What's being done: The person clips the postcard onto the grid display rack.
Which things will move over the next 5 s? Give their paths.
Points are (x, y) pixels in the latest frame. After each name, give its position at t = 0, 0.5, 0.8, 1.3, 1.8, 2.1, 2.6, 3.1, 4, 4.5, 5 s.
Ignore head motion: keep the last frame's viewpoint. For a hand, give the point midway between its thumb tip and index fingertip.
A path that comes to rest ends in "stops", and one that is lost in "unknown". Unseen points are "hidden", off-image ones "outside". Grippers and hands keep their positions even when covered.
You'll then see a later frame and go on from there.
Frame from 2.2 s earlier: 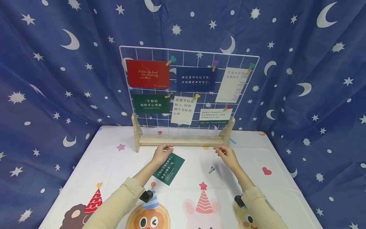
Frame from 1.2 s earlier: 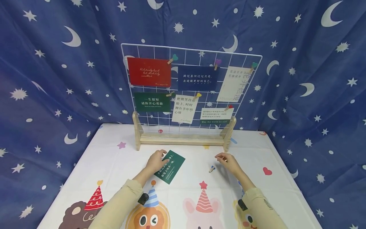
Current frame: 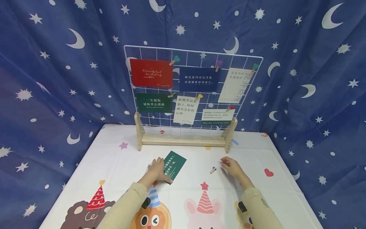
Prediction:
green postcard with white text: (171, 167) (171, 167) (171, 167) (170, 165) (170, 164) (171, 164) (171, 163) (170, 163) (171, 156) (172, 154) (171, 157)
left hand: (167, 170) (167, 170) (167, 170) (163, 168) (161, 167) (162, 165) (160, 161) (158, 161) (157, 151) (159, 149) (156, 150)
right hand: (221, 162) (220, 165) (219, 166) (219, 166) (219, 166) (219, 163) (216, 166) (214, 165) (214, 169) stops

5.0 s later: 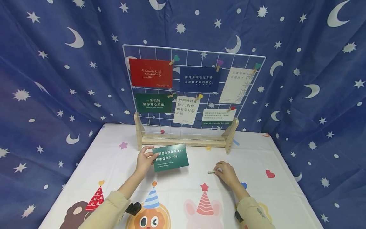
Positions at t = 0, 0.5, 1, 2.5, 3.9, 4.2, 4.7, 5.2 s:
green postcard with white text: (170, 158) (166, 157) (164, 153) (154, 141) (158, 128) stops
small wooden clip with blue heart: (212, 172) (210, 167) (210, 162) (202, 157) (175, 123) (174, 121) (174, 119) (173, 117)
left hand: (156, 151) (154, 151) (155, 151) (141, 144) (143, 128) stops
right hand: (214, 172) (212, 168) (210, 161) (203, 156) (177, 122) (176, 120) (175, 118) (174, 116)

